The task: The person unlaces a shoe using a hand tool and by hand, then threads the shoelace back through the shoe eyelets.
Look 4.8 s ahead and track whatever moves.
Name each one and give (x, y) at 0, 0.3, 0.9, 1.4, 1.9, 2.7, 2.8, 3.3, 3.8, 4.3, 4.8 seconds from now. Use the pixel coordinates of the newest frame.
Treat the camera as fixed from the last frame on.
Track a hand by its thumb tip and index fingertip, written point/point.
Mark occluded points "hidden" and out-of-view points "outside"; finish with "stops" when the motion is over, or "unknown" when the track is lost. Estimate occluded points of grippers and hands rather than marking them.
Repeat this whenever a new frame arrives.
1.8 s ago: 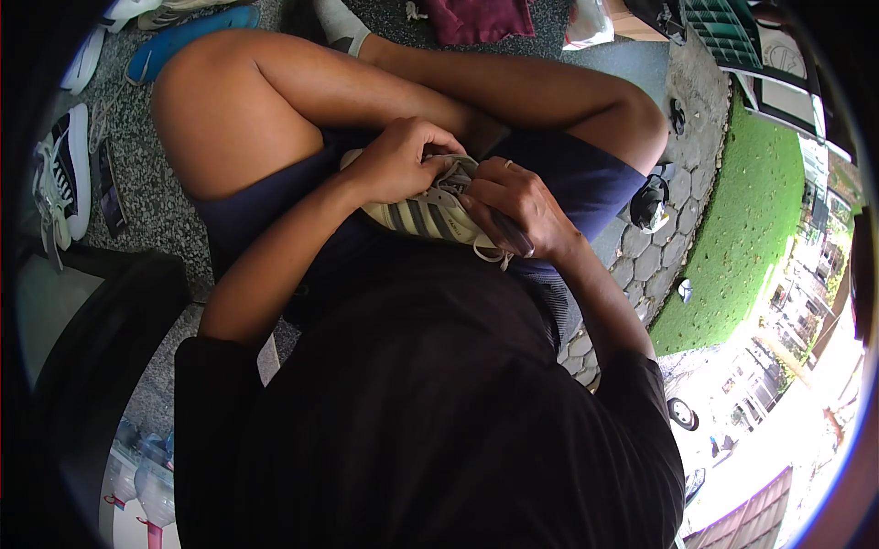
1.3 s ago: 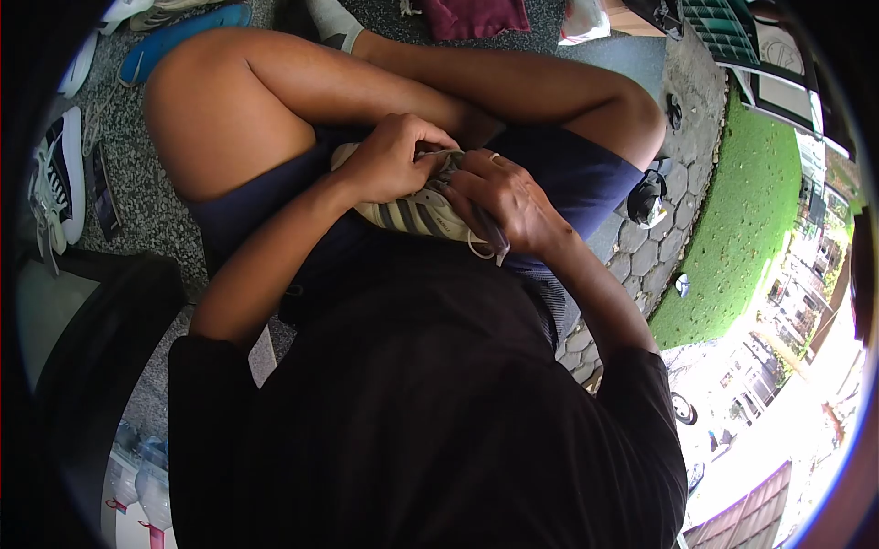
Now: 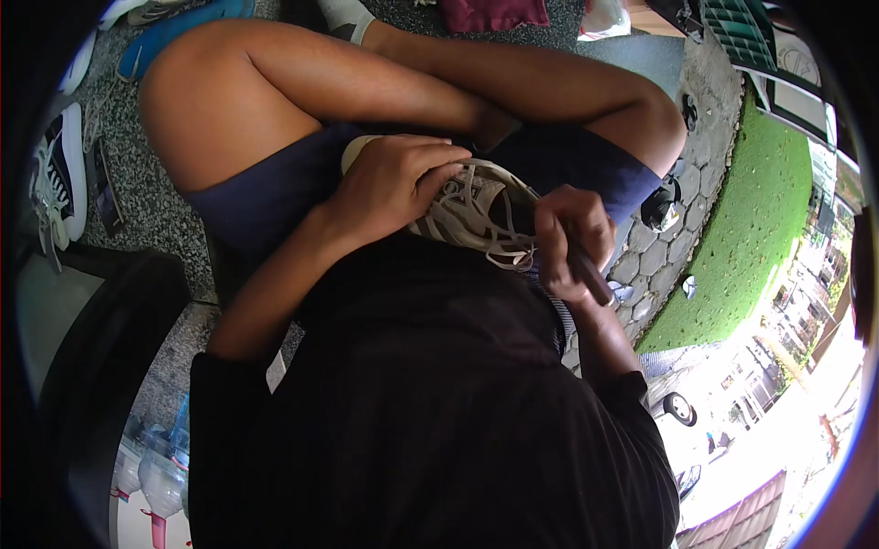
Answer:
beige sneaker with dark stripes: (450, 209) (465, 172) (446, 114) (438, 110) (442, 110) (436, 116) (436, 117) (437, 119) (435, 117) (437, 120) (452, 130)
red and black screwdriver: (584, 269) (610, 213) (564, 85) (486, 101) (491, 87) (477, 85) (479, 87) (488, 100) (486, 96) (474, 91) (502, 134)
off-white shoelace: (474, 213) (479, 159) (482, 114) (442, 83) (443, 85) (442, 91) (440, 96) (443, 97) (440, 94) (440, 98) (465, 119)
left hand: (458, 171)/(464, 155) (441, 129)/(446, 116) (435, 73)/(444, 63) (427, 61)/(435, 48) (427, 58)/(433, 48) (426, 72)/(443, 43) (425, 72)/(442, 44) (428, 70)/(442, 50) (427, 71)/(446, 49) (429, 71)/(450, 49) (432, 87)/(439, 69)
right hand: (531, 220)/(533, 210) (630, 243)/(581, 168) (560, 123)/(553, 92) (487, 116)/(486, 89) (496, 100)/(490, 80) (480, 91)/(476, 77) (480, 97)/(477, 82) (488, 112)/(488, 93) (488, 108)/(488, 93) (478, 103)/(479, 89) (499, 147)/(497, 126)

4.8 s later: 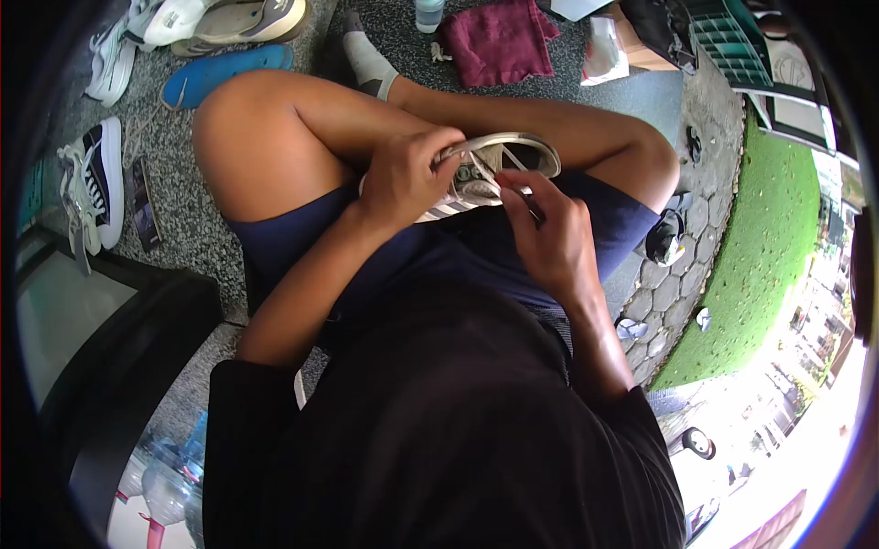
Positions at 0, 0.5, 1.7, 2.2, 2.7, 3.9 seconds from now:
beige sneaker with dark stripes: (467, 181) (474, 175) (478, 210) stops
red and black screwdriver: (508, 185) (556, 197) (515, 172) stops
off-white shoelace: (478, 172) (489, 186) (454, 232) stops
left hand: (450, 143)/(456, 127) (455, 162)/(465, 144) (483, 193)/(482, 178) (487, 188)/(485, 174) (489, 192)/(486, 181) (483, 195)/(479, 185)
right hand: (506, 196)/(504, 178) (549, 209)/(549, 187) (501, 197)/(503, 195) (504, 186)/(502, 190) (500, 188)/(501, 189) (498, 192)/(502, 193)

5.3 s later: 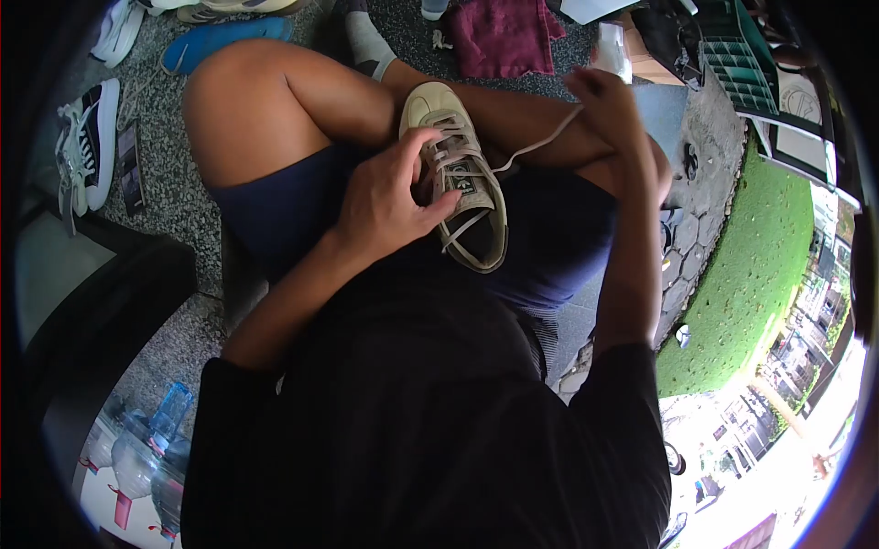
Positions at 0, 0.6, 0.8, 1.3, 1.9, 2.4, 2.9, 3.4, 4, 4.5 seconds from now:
beige sneaker with dark stripes: (457, 172) (470, 166) (466, 173) (472, 171) (474, 174) (474, 174) (454, 181) (447, 179) (478, 175) (478, 175)
off-white shoelace: (501, 162) (479, 147) (473, 161) (483, 149) (487, 155) (474, 169) (442, 184) (463, 186) (471, 186) (497, 212)
left hand: (450, 190)/(447, 132) (445, 171)/(464, 146) (430, 178)/(440, 152) (454, 225)/(444, 216) (503, 236)/(486, 234) (395, 220)/(382, 219) (377, 229)/(363, 233) (448, 206)/(416, 233) (401, 230)/(361, 263) (429, 144)/(422, 148)
right hand: (568, 79)/(576, 71) (498, 189)/(508, 156) (504, 196)/(510, 189) (512, 191)/(522, 195) (509, 191)/(513, 199) (533, 187)/(539, 192) (463, 193)/(451, 172) (487, 226)/(478, 203) (486, 185)/(480, 177) (565, 253)/(558, 246)

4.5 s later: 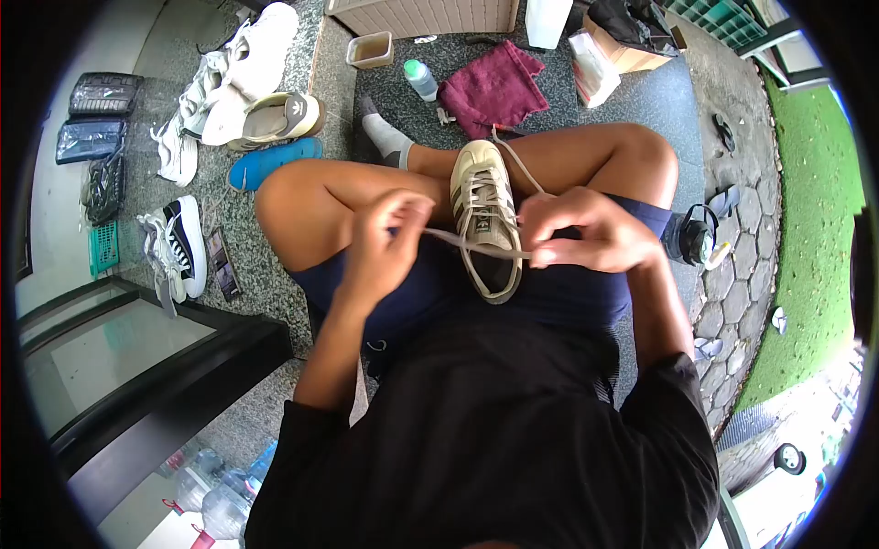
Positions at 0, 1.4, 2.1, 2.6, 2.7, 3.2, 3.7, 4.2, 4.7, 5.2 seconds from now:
beige sneaker with dark stripes: (485, 220) (476, 216) (477, 222) (478, 221) (478, 221) (473, 225) (472, 223) (468, 224) (431, 260) (431, 260)
off-white shoelace: (486, 244) (471, 194) (480, 198) (461, 217) (452, 223) (472, 208) (474, 206) (480, 209) (460, 217) (426, 302)
left hand: (427, 209)/(428, 213) (455, 232)/(457, 230) (368, 212)/(361, 236) (359, 219)/(364, 216) (271, 246)/(274, 238) (440, 241)/(419, 208) (476, 240)/(473, 229) (469, 245)/(461, 223) (386, 253)/(394, 223) (474, 215)/(487, 107)
right hand: (538, 259)/(540, 256) (468, 226)/(454, 195) (489, 232)/(502, 172) (503, 220)/(509, 178) (503, 220)/(508, 180) (499, 223)/(502, 204) (506, 228)/(527, 233) (522, 242)/(539, 248) (635, 228)/(638, 257) (437, 227)/(416, 183)

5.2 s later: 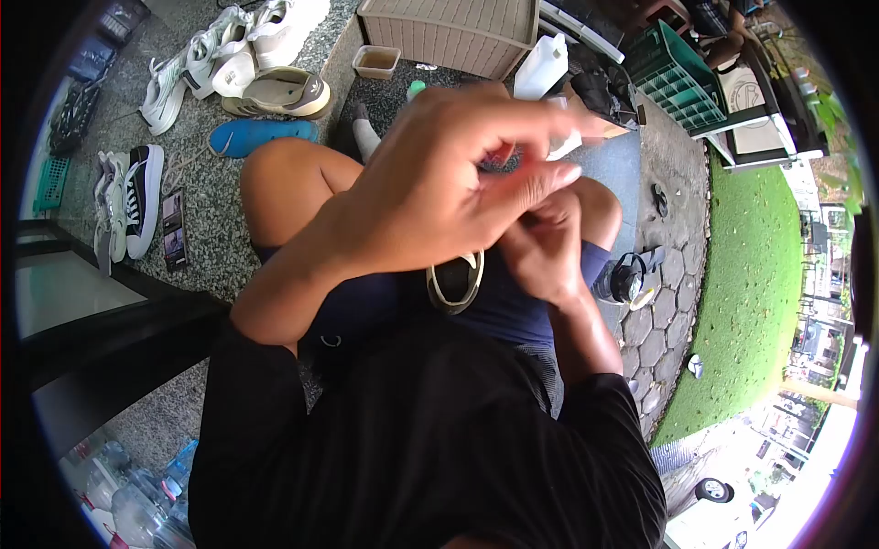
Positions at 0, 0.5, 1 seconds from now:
off-white shoelace: (475, 258) (439, 211) (443, 214)
left hand: (557, 188)/(581, 131) (453, 188)/(480, 195) (439, 199)/(468, 192)
right hand: (480, 208)/(472, 170) (482, 226)/(463, 213) (482, 235)/(473, 222)

